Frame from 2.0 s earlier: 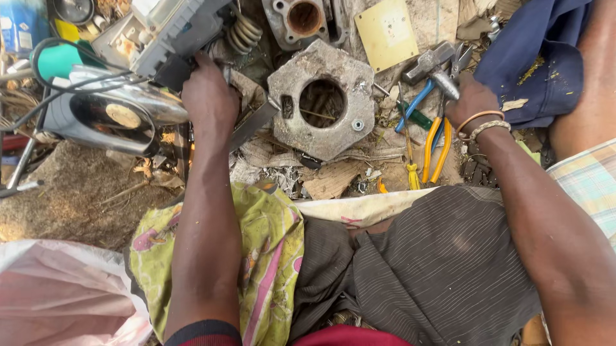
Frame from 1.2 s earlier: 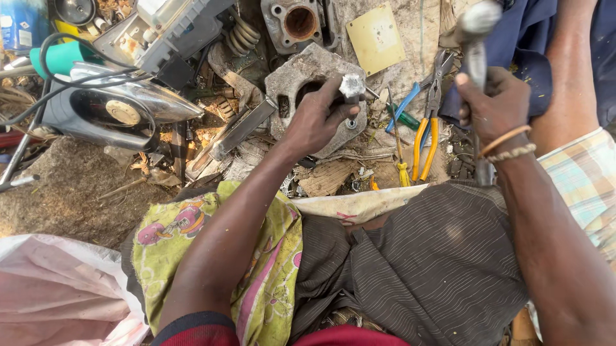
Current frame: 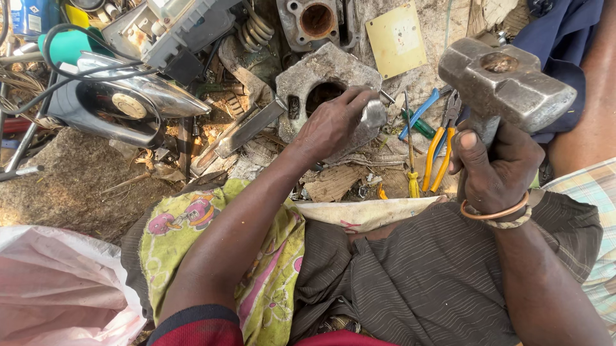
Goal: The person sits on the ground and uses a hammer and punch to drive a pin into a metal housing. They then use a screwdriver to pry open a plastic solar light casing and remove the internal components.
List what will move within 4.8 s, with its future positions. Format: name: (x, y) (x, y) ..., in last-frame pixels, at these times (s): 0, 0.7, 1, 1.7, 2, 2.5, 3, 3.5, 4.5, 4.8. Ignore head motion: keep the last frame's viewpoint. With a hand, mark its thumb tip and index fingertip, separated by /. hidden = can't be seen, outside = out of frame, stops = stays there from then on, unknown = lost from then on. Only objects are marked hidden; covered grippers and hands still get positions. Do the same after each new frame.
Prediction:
steel sledge hammer: (493, 115) (571, 35) (563, 3) outside outside outside outside outside outside outside
steel punch: (371, 113) (374, 35) (385, 38) (335, 4) (354, 16) outside outside outside outside outside
left hand: (360, 116)/(379, 99) (388, 56)/(380, 52) (387, 53)/(386, 27) (345, 11)/outside (341, 30)/outside outside outside outside outside outside
right hand: (468, 134)/(461, 137) (545, 59)/(521, 74) (537, 30)/(510, 50) outside outside outside outside outside outside outside

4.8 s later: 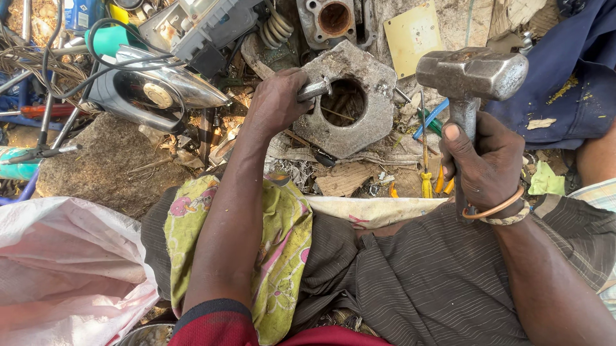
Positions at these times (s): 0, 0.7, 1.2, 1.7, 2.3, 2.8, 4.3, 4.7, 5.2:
steel sledge hammer: (465, 104) (475, 96) (476, 94) (489, 93) (510, 85) (520, 81) outside (523, 37) (477, 78)
steel punch: (313, 90) (321, 40) (341, 50) (351, 44) (385, 6) (395, 11) outside outside outside
small round metal bushing with pin: hidden hidden (345, 61) (357, 54) hidden hidden hidden outside outside
left hand: (309, 104)/(303, 93) (333, 61)/(321, 56) (345, 76)/(338, 56) (360, 69)/(350, 47) (389, 35)/(385, 5) (397, 41)/(389, 22) (390, 20)/outside outside (379, 2)/(376, 0)
right hand: (451, 128)/(448, 132) (460, 118)/(454, 124) (464, 118)/(457, 123) (478, 115)/(471, 124) (496, 108)/(488, 115) (504, 105)/(496, 113) outside/(467, 16) (502, 48)/(499, 68) (468, 88)/(488, 83)

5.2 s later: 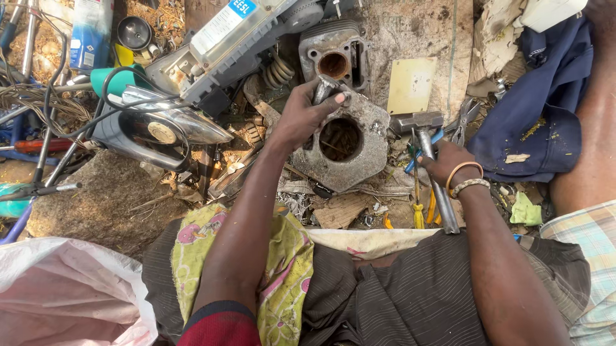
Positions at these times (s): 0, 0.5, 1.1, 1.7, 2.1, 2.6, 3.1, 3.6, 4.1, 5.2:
steel punch: (322, 90) (376, 116) (334, 79) (296, 64) (285, 128) (275, 186) stops
small round metal bushing with pin: (345, 99) (406, 124) (234, 222) (69, 317) stops
left hand: (342, 101)/(341, 95) (394, 132)/(388, 130) (346, 90)/(331, 81) (280, 77)/(296, 79) (253, 158)/(251, 156) (249, 107)/(252, 115) (271, 136)/(269, 138) (244, 84)/(234, 77) (227, 56)/(182, 48) (290, 69)/(263, 14)
right hand: (420, 156)/(436, 152) (400, 136)/(410, 113) (407, 163)/(406, 150) (323, 267)/(325, 238) (390, 207)/(395, 190) (382, 230)/(382, 207) (378, 235)/(377, 212) (380, 235)/(378, 213) (371, 226)/(371, 206) (401, 93)/(410, 81)

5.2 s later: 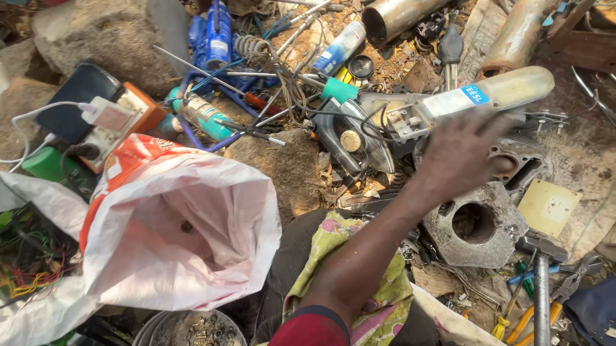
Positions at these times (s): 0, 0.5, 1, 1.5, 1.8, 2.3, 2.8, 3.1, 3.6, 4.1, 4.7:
long light fixture with clear cover and blue label: (475, 98) (475, 98) (475, 98) (475, 98) (475, 98) (446, 119) (465, 144) (471, 146) (470, 135) (516, 216) (454, 254)
left hand: (498, 170)/(502, 124) (389, 273)/(388, 255) (24, 166)/outside (448, 184)/(440, 165) (385, 128)/(381, 122) (413, 164)/(387, 119) (416, 179)/(409, 146) (407, 200)/(409, 152) (423, 182)/(415, 133) (440, 243)/(447, 193) (392, 276)/(412, 222)
right hand: (558, 233)/(568, 228) (523, 298)/(529, 282) (483, 312)/(483, 291) (504, 316)/(512, 304) (477, 314)/(482, 297) (454, 306)/(461, 294) (460, 310)/(467, 297) (463, 310)/(470, 299) (468, 312)/(475, 300) (471, 309)/(479, 300) (460, 323)/(466, 312)

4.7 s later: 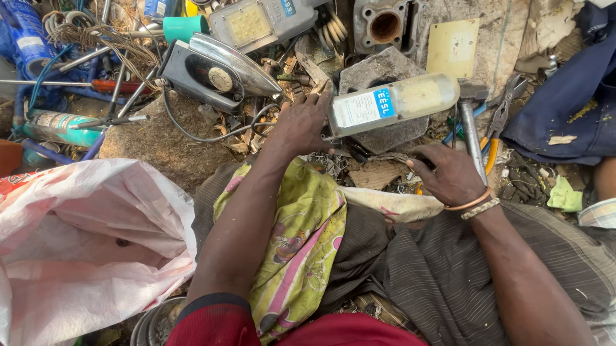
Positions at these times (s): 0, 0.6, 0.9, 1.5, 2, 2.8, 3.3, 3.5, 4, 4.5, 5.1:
long light fixture with clear cover and blue label: (384, 104) (402, 106) (406, 105) (406, 105) (406, 105) (409, 93) (409, 94) (410, 92) (413, 80) (408, 95) (410, 94)
green-handled screwdriver: hidden hidden hidden hidden (588, 152) (501, 99) (489, 103) (496, 97) (497, 91) (487, 63) (492, 82)
left hand: (332, 157)/(327, 92) (370, 144)/(364, 86) (373, 171)/(370, 135) (389, 311)/(385, 281) (383, 251)/(383, 233) (369, 132)/(397, 86) (372, 137)/(390, 77) (369, 130)/(379, 69) (363, 106)/(383, 60) (364, 123)/(381, 71) (381, 132)/(382, 71)
right hand: (409, 165)/(413, 153) (425, 200)/(425, 176) (518, 134)/(525, 131) (476, 139)/(482, 135) (594, 146)/outside (545, 97)/(550, 91) (534, 107)/(530, 97) (522, 100)/(535, 103) (503, 105)/(518, 99) (490, 74)/(502, 52) (496, 101)/(503, 81)

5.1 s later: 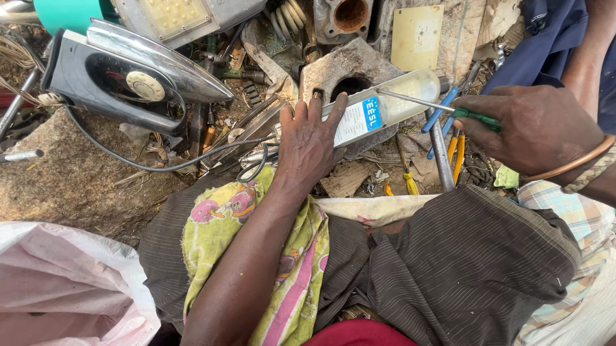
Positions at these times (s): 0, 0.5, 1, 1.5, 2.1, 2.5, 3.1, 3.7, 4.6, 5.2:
green-handled screwdriver: (456, 111) (446, 85) (434, 98) (420, 201) (462, 305) (433, 262) (400, 231) (395, 216) (464, 163) (449, 106)
left hand: (344, 153)/(342, 91) (321, 131)/(340, 87) (319, 146)/(335, 101) (402, 202)/(413, 190) (396, 256)/(408, 258) (370, 172)/(369, 162) (365, 173)/(370, 164) (365, 160)/(374, 158) (363, 135)/(353, 135) (361, 132)/(343, 94)
right hand: (458, 128)/(462, 103) (440, 80)/(456, 83) (447, 122)/(446, 90) (426, 223)/(429, 200) (454, 324)/(455, 294) (431, 274)/(431, 253) (417, 234)/(396, 229) (422, 224)/(395, 226) (467, 175)/(478, 163) (466, 127)/(463, 107)

